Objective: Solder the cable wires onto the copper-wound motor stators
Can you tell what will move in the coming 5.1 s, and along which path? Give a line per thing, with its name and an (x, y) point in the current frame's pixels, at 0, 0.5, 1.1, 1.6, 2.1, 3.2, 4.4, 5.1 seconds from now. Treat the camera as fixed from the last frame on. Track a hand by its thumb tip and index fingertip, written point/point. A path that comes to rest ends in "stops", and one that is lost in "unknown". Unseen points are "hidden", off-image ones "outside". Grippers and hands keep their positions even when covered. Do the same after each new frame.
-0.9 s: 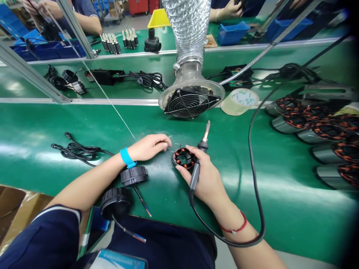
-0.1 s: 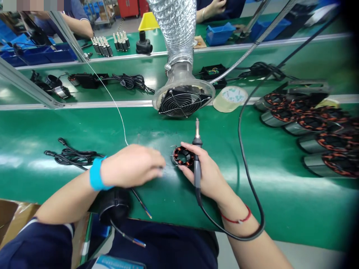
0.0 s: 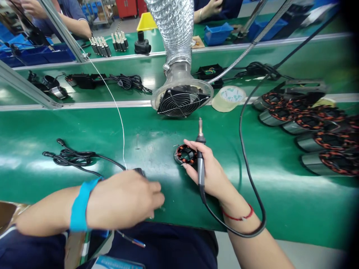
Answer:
soldering iron: (201, 158) (201, 161) (215, 166) (207, 167) (207, 162) (234, 177) (225, 186) (227, 187)
black end cap with cable: (138, 174) (136, 162) (156, 169) (154, 174) (154, 173) (152, 168) (152, 165) (152, 165)
thin silver solder wire: (117, 106) (110, 110) (113, 99) (111, 104) (108, 109) (104, 112) (108, 113) (109, 112)
left hand: (151, 208)/(149, 206) (138, 181)/(140, 187) (169, 160)/(166, 162) (168, 168)/(165, 170) (171, 150)/(166, 157) (170, 151)/(168, 154) (170, 148)/(170, 152) (169, 147)/(171, 152)
right hand: (185, 164)/(189, 143) (187, 164)/(190, 143) (189, 158)/(198, 140) (180, 157)/(190, 139) (180, 153)/(196, 138) (207, 166)/(212, 149) (202, 174)/(207, 165) (203, 174)/(208, 164)

